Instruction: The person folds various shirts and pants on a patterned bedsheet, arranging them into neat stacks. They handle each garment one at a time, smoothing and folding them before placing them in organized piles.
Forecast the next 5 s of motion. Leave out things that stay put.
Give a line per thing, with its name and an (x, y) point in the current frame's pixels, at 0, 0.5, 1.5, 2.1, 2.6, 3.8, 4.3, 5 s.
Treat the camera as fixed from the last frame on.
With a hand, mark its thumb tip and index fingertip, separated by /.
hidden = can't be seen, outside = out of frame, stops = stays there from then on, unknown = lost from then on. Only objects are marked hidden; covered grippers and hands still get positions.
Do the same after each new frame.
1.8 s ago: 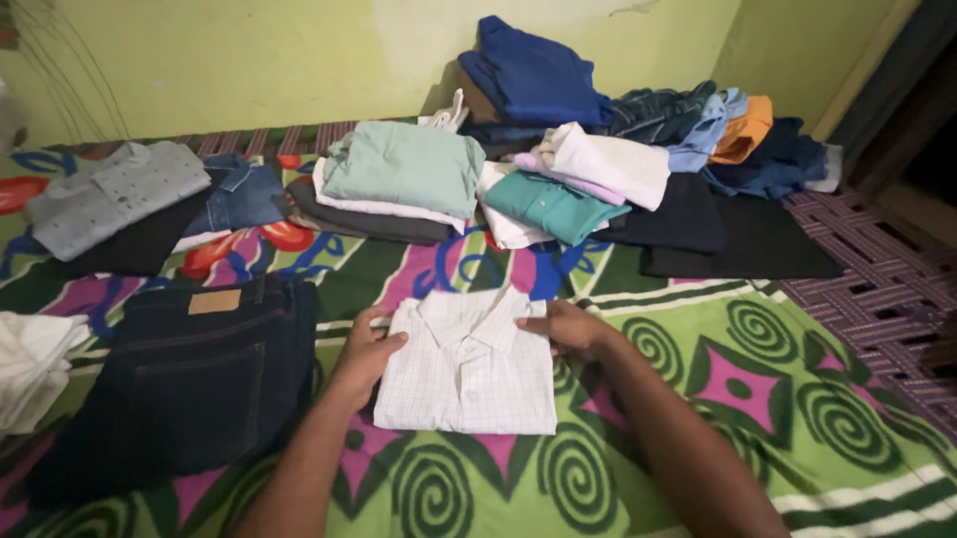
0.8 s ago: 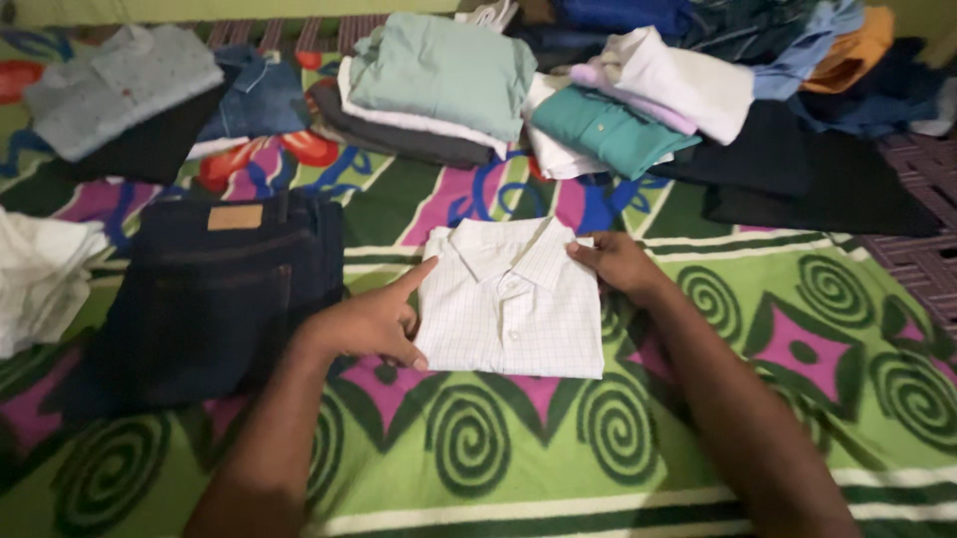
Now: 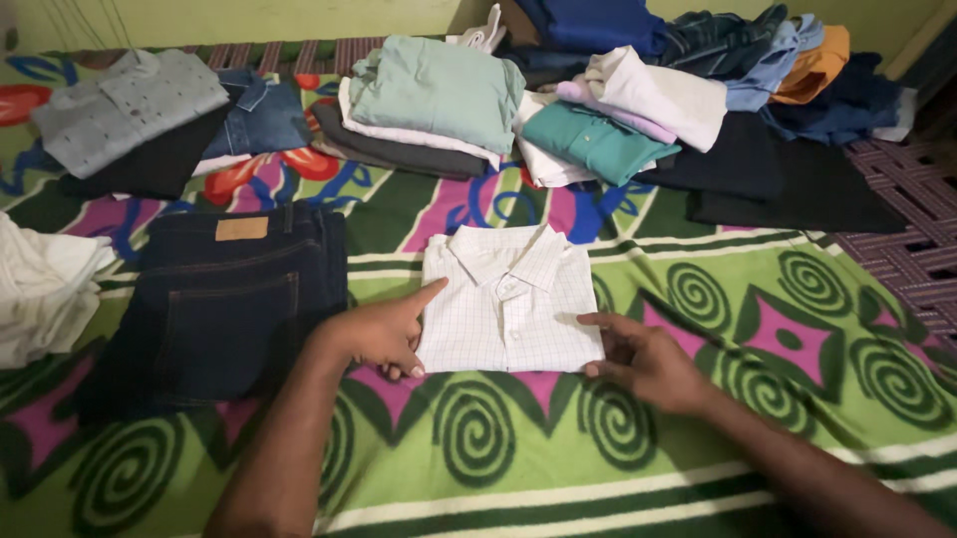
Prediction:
white checked shirt: (505, 305) (514, 301) (547, 313) (686, 292) (860, 337) (877, 320) stops
teal shirt with plaid collar lining: (595, 143) (595, 143) (595, 143) (595, 143) (595, 143) (595, 143) (587, 135) (587, 296)
left hand: (415, 376)/(440, 280) (465, 298)/(429, 250) (506, 338)/(517, 275) (600, 316)/(604, 241) (751, 324)/(755, 306) (564, 271)/(560, 247) (549, 258)/(545, 243) (537, 247)/(527, 245)
right hand: (589, 376)/(579, 323) (617, 317)/(610, 288) (614, 312)/(600, 289) (772, 246)/(744, 245) (946, 318)/outside (612, 145)/(606, 171) (603, 166)/(602, 174) (706, 270)/(703, 283)

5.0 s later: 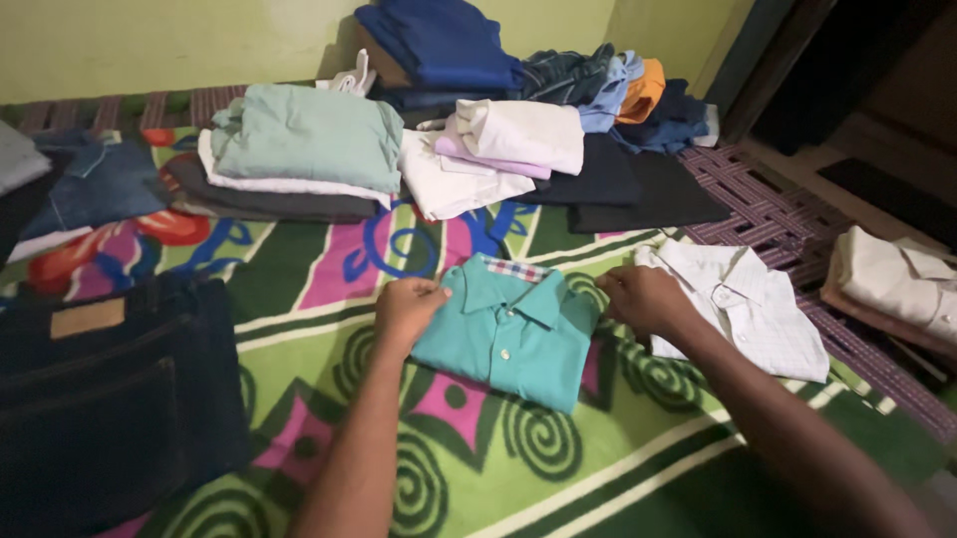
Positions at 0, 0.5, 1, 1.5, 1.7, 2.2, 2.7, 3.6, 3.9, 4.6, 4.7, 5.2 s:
teal shirt with plaid collar lining: (505, 332) (517, 351) (513, 352) (515, 355) (516, 350) (517, 350) (516, 350) (518, 353) (518, 346) (508, 350) (509, 347) (516, 339)
left hand: (449, 293)/(438, 292) (443, 330)/(436, 289) (451, 302)/(443, 287) (449, 291)/(445, 282) (450, 298)/(450, 284) (450, 296)/(454, 290) (448, 291)/(444, 282) (484, 269)/(476, 260) (467, 346)/(444, 347) (433, 397)/(423, 386) (436, 394)/(429, 383) (454, 388)/(443, 349)
right hand: (603, 289)/(602, 300) (585, 309)/(580, 299) (568, 306)/(577, 299) (582, 290)/(580, 304) (583, 289)/(576, 302) (583, 283)/(577, 295) (582, 288)/(577, 289) (574, 310)/(577, 311) (577, 307)/(578, 307) (588, 332)/(597, 364) (581, 321)/(593, 354) (561, 312)/(558, 310)

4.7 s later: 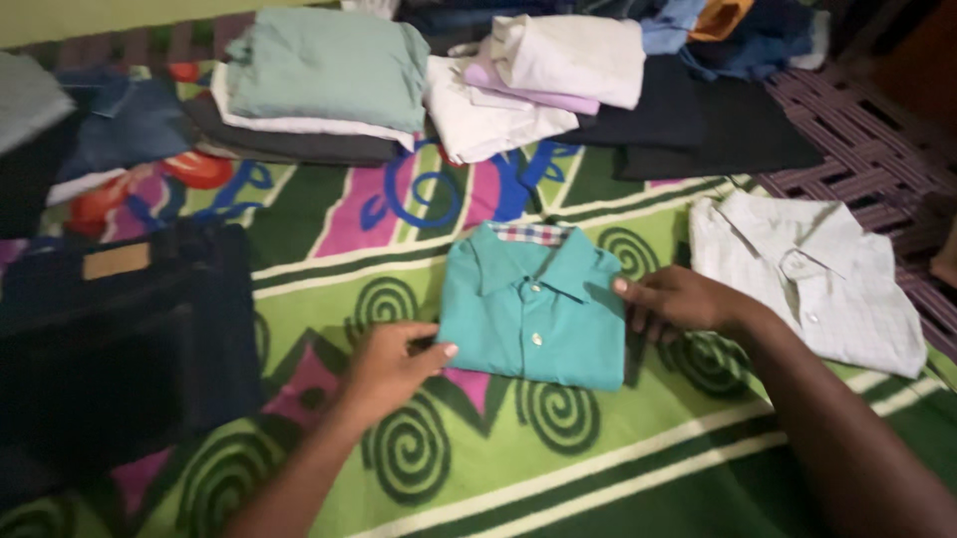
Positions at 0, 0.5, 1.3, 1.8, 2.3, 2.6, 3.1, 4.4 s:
teal shirt with plaid collar lining: (532, 308) (541, 299) (526, 289) stops
left hand: (450, 351)/(446, 337) (469, 347)/(461, 304) (460, 386)/(443, 377) (459, 382)/(445, 377) (466, 388)/(446, 381) (463, 375)/(449, 373) (452, 348)/(448, 362) (438, 244)/(434, 254)
right hand: (618, 285)/(629, 320) (595, 273)/(594, 269) (637, 349)/(628, 337) (631, 349)/(625, 338) (634, 348)/(623, 333) (635, 331)/(636, 333) (612, 281)/(627, 310) (579, 217)/(585, 228)

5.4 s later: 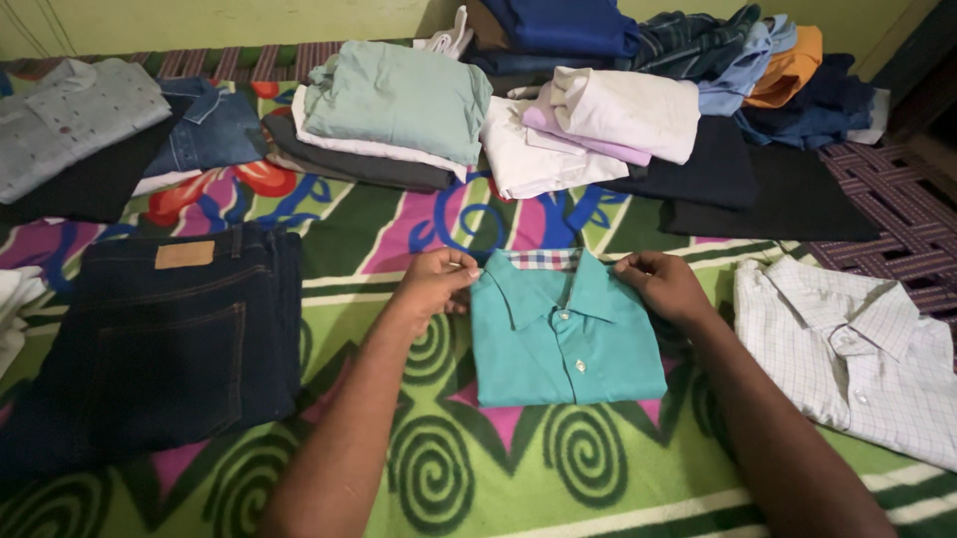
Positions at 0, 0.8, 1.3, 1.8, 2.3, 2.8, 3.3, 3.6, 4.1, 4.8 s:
left hand: (474, 270)/(473, 269) (478, 285)/(480, 272) (476, 285)/(480, 277) (475, 285)/(480, 275) (477, 283)/(482, 277) (483, 286)/(483, 270) (493, 288)/(481, 278) (498, 292)/(482, 276) (498, 296)/(485, 281) (509, 281)/(506, 257)
right hand: (619, 269)/(617, 273) (623, 272)/(614, 271) (624, 269)/(618, 267) (626, 276)/(616, 270) (627, 260)/(614, 268) (624, 275)/(618, 271) (620, 283)/(621, 274) (617, 280)/(623, 274) (612, 288)/(611, 262) (622, 293)/(611, 274)

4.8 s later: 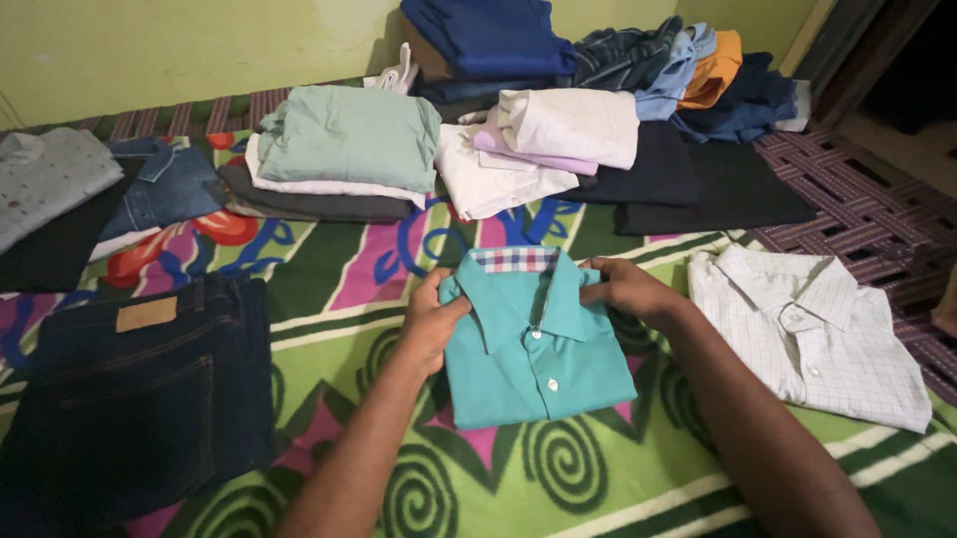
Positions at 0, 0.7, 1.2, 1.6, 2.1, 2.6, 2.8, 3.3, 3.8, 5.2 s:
teal shirt with plaid collar lining: (537, 341) (514, 303) (581, 308) (691, 319) (817, 330) (806, 331) (803, 323) stops
left hand: (473, 299)/(467, 276) (444, 283)/(434, 249) (517, 319)/(523, 286) (625, 333)/(622, 300) (747, 315)/(738, 292) (686, 318)/(668, 279) (577, 311)/(573, 283) (488, 300)/(483, 289) (487, 300)/(475, 256) (480, 288)/(452, 239)
right hand: (583, 297)/(571, 280) (562, 284)/(549, 274) (636, 281)/(622, 286) (774, 293)/(755, 298) (898, 310)/(930, 268) (887, 311)/(921, 290) (900, 282)/(936, 277) (587, 325)/(594, 317) (480, 264)/(486, 254) (485, 179)/(478, 177)

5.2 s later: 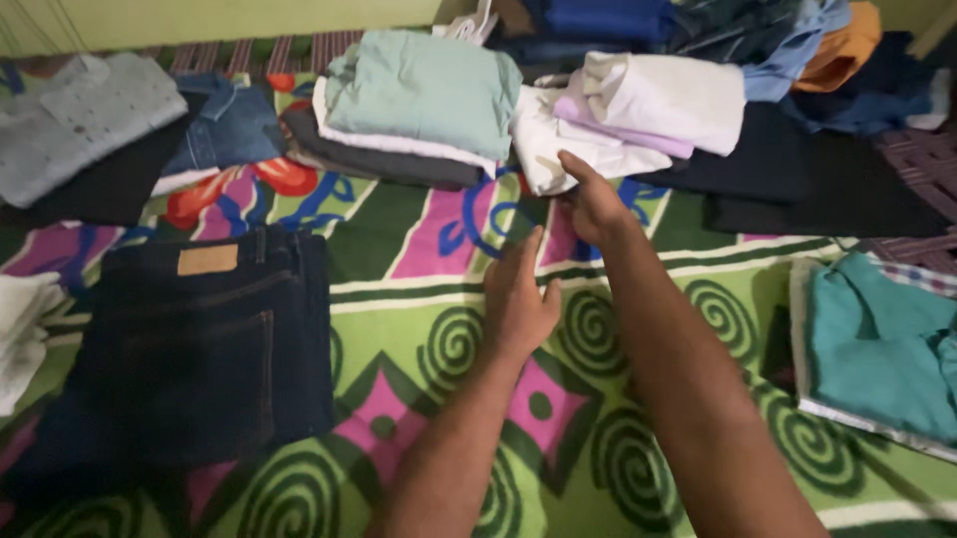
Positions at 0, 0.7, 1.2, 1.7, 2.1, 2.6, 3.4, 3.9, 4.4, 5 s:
plain white collared shirt: (573, 149) (577, 147) (582, 403) (582, 410) (584, 415) (612, 366) (605, 383) (596, 378) (599, 386) (605, 379)
left hand: (558, 282)/(537, 225) (547, 278)/(525, 229) (489, 228)/(488, 235) (508, 364)/(475, 353) (509, 376)/(516, 332) (574, 286)/(567, 251) (558, 485)/(515, 460) (511, 419)/(513, 417) (523, 422)/(512, 451) (532, 433)/(506, 454)
right hand: (567, 160)/(556, 156) (564, 199)/(558, 178) (691, 462)/(663, 458) (701, 406)/(684, 371) (677, 402)/(679, 361) (696, 354)/(695, 332) (687, 360)/(678, 355) (688, 367)/(681, 348) (689, 360)/(682, 341) (712, 357)/(709, 354)

